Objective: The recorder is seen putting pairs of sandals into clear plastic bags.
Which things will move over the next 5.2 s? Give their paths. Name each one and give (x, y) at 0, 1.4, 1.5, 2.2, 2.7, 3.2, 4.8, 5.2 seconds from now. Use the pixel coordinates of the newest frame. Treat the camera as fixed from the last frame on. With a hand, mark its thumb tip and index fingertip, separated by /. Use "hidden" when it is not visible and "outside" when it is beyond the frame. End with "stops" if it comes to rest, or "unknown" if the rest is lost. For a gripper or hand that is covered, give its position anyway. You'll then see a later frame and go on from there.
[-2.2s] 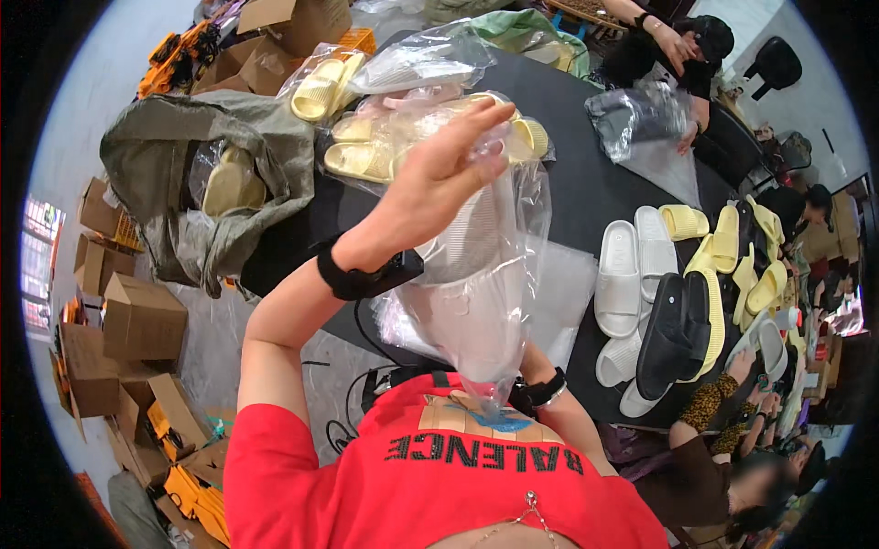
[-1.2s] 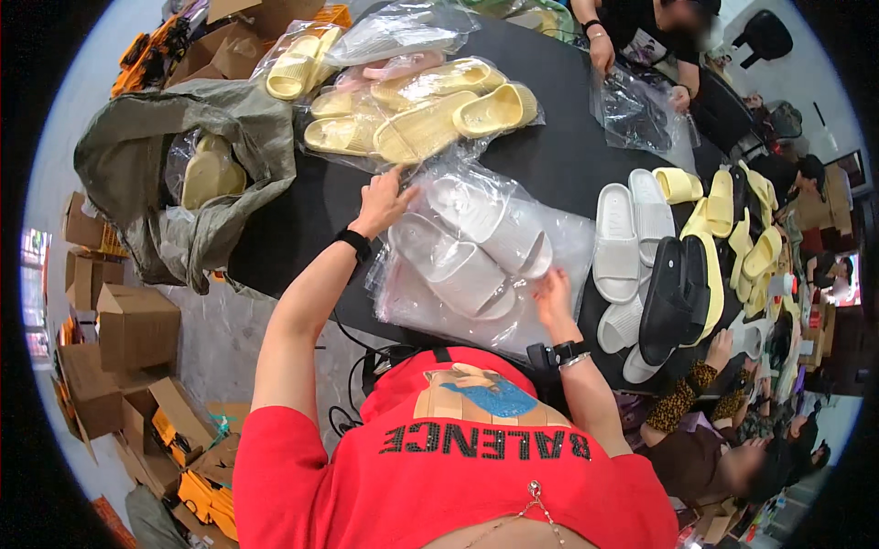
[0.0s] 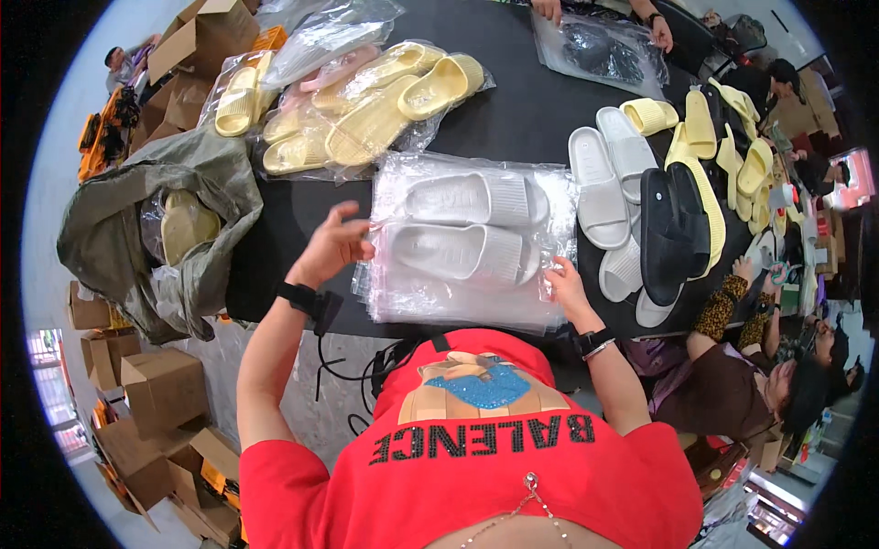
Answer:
pair of white sandals: (467, 226) (309, 236) (292, 224) (423, 191) (396, 247) (386, 218) (697, 162) (697, 162)
clear plastic bag: (464, 231) (466, 249) (469, 248) (479, 251) (474, 244) (480, 251) (465, 244) (465, 244)
left hand: (360, 223)/(361, 206) (296, 241)/(293, 227) (279, 230)/(279, 218) (422, 193)/(423, 186) (384, 259)/(388, 249) (362, 228)/(374, 204) (427, 345)/(433, 330) (320, 268)/(323, 260)
right hand: (547, 273)/(551, 258) (567, 277)/(568, 274) (563, 285)/(571, 270) (544, 297)/(546, 284) (545, 297)/(546, 284) (550, 309)/(558, 295) (559, 273)/(572, 247) (543, 286)/(564, 262)

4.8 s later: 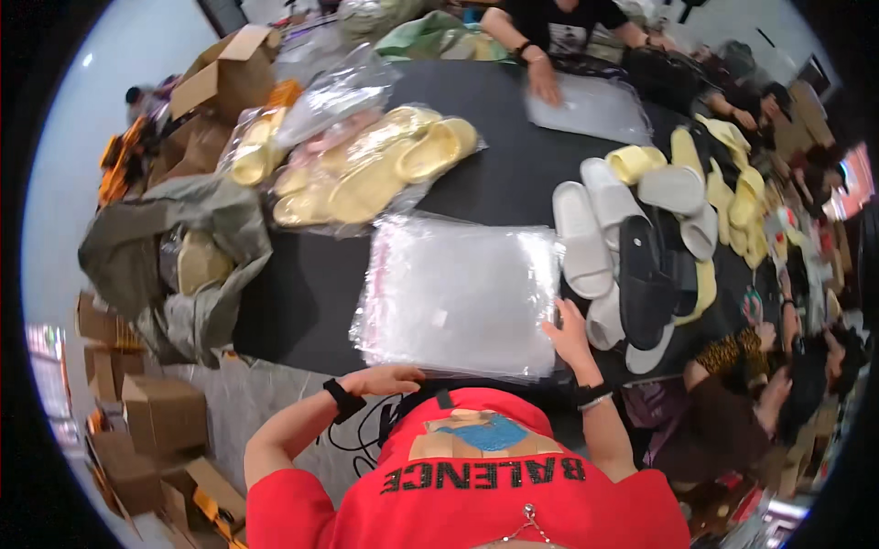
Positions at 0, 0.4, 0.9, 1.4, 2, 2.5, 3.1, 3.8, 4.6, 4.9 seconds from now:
pair of yellow sandals: (401, 169) (401, 169) (401, 169) (401, 169) (423, 260) (425, 303) (441, 290) (441, 290) (441, 290) (450, 292)
clear plastic bag: (401, 172) (401, 172) (401, 172) (401, 172) (414, 255) (417, 306) (449, 287) (448, 305) stops
left hand: (417, 390)/(425, 377) (321, 314)/(325, 307) (374, 193)/(382, 201) (403, 204)/(398, 194) (322, 242)/(323, 248) (323, 318)/(322, 312) (380, 282)/(380, 279) (377, 275)/(387, 277) (422, 313)/(424, 304) (454, 317)/(458, 305)
right hand: (545, 324)/(557, 299) (532, 337)/(553, 313) (533, 332)/(560, 321) (539, 339)/(554, 328) (544, 302)/(505, 301) (495, 305)/(506, 283) (529, 334)/(546, 320) (535, 337)/(534, 335) (534, 334)/(529, 338) (529, 335)/(525, 337)

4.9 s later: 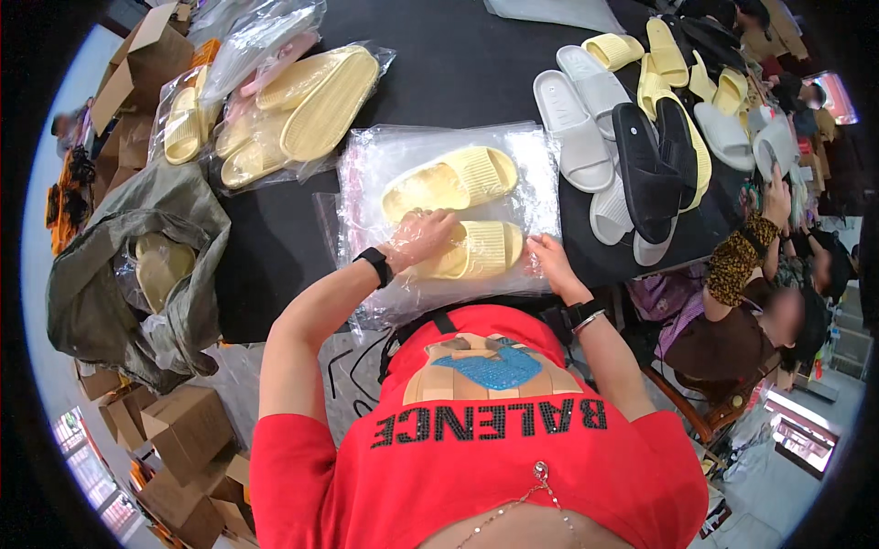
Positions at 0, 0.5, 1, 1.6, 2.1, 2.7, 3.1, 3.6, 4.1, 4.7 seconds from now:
pair of yellow sandals: (453, 214) (462, 203) (396, 239) (247, 229) (506, 200) (407, 176) (488, 205) (397, 150) (347, 233) (439, 235)
clear plastic bag: (442, 231) (446, 223) (454, 228) (441, 243) (446, 228) (568, 218) (595, 190) stops
left hand: (448, 236)/(450, 222) (457, 216)/(455, 202) (383, 250)/(386, 239) (234, 242)/(227, 227) (478, 199)/(474, 191) (384, 181)/(385, 172) (451, 205)/(451, 194) (377, 159)/(374, 150) (340, 242)/(330, 227) (416, 241)/(420, 220)
right hand: (531, 240)/(526, 242) (540, 237)/(531, 243) (547, 248)/(548, 252) (541, 226)/(537, 228) (532, 258)/(541, 237) (523, 253)/(539, 221) (471, 288)/(470, 243) (471, 289)/(468, 242) (479, 292)/(474, 249) (501, 220)/(515, 168)

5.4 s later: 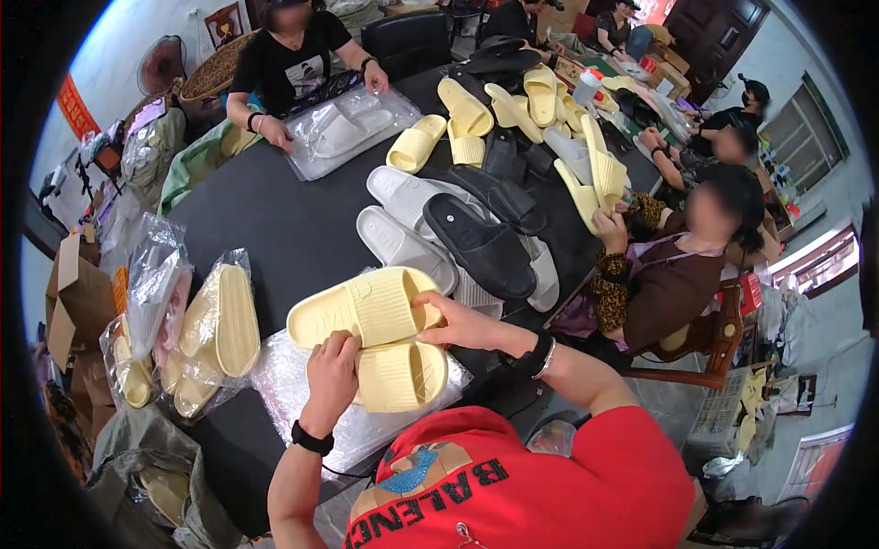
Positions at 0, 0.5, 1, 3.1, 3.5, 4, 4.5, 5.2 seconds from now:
pair of yellow sandals: (378, 336) (406, 228) (545, 217) stops
pair of yellow sandals: (222, 318) (222, 318) (222, 318) (162, 382) (283, 396) (295, 388) (298, 389) (306, 373)
clear plastic bag with label: (224, 316) (224, 316) (224, 316) (169, 370) (290, 393) (304, 384) (307, 387) (310, 375)
left hand: (355, 355)/(358, 345) (324, 341)/(317, 322) (304, 354)/(302, 346) (159, 435)/(151, 428) (290, 422)/(280, 399) (238, 431)/(227, 423) (251, 412)/(241, 389) (291, 392)/(283, 375)
right hand: (421, 343)/(415, 317) (458, 271)/(459, 227) (421, 296)/(414, 283) (409, 362)/(401, 335) (420, 355)/(408, 328) (381, 380)/(374, 365) (366, 352)/(367, 349) (389, 352)/(385, 349)

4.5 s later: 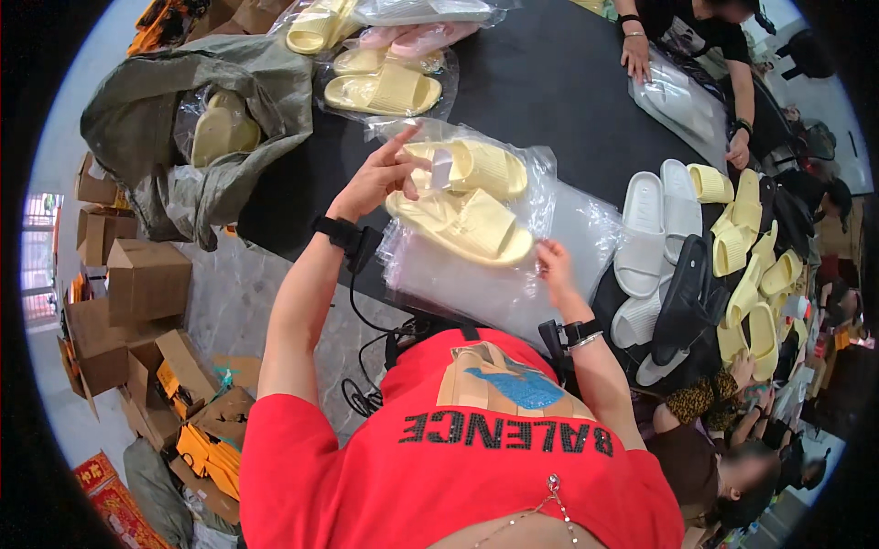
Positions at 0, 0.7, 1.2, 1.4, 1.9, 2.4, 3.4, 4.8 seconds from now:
pair of yellow sandals: (461, 199) (477, 196) (486, 208) (484, 209) (408, 192) (437, 143) (525, 232) (373, 166)
clear plastic bag with label: (467, 206) (477, 200) (478, 207) (475, 208) (497, 226) (500, 243) (488, 235) (503, 244)
left hand: (412, 167)/(427, 142) (456, 195)/(469, 177) (480, 209)/(487, 200) (477, 213)/(489, 199) (397, 197)/(404, 189) (416, 149)/(413, 130) (526, 235)/(535, 225) (359, 167)/(361, 151)
right hand: (538, 245)/(537, 242) (548, 266)/(544, 259) (535, 251)/(548, 234) (552, 256)/(555, 251) (579, 281)/(577, 283) (560, 302)/(562, 288) (541, 313)/(539, 304) (565, 325)/(566, 315)

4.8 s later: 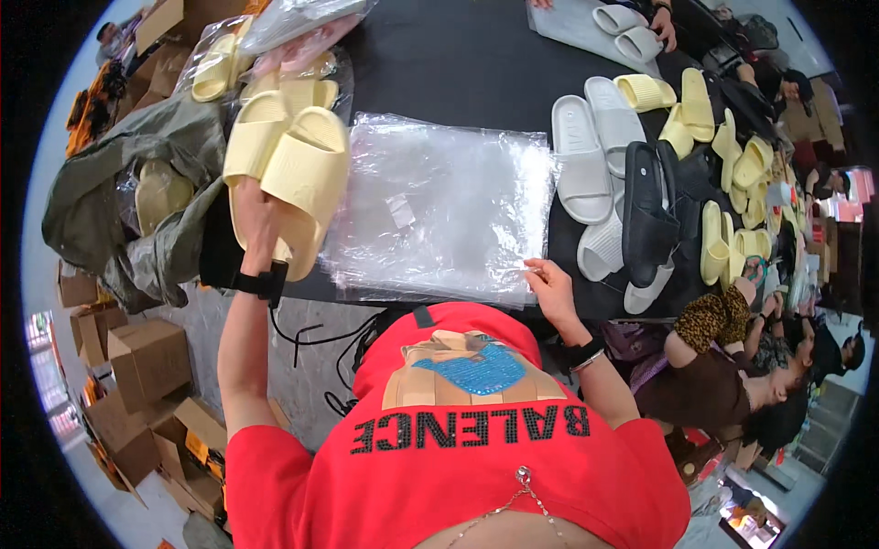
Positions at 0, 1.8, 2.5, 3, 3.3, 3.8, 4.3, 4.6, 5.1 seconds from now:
pair of yellow sandals: (288, 178) (610, 149) (706, 207) stops
clear plastic bag with label: (437, 213) (471, 224) (444, 211) (444, 208) (439, 204) (443, 206) (447, 210) (431, 209) (424, 212)
left hand: (275, 184)/(274, 169) (440, 157)/(455, 137) (333, 195)/(323, 183) (356, 207)/(338, 195) (359, 201)/(330, 188) (377, 200)/(357, 196) (376, 202)/(371, 190) (357, 195)/(355, 181) (402, 131)/(398, 111)
right hand: (527, 275)/(526, 265) (635, 200)/(652, 189) (536, 241)/(555, 221) (526, 220)/(553, 204) (530, 224)/(556, 205) (539, 226)/(544, 220) (532, 239)/(537, 225) (517, 234)/(523, 221) (527, 223)/(535, 222)

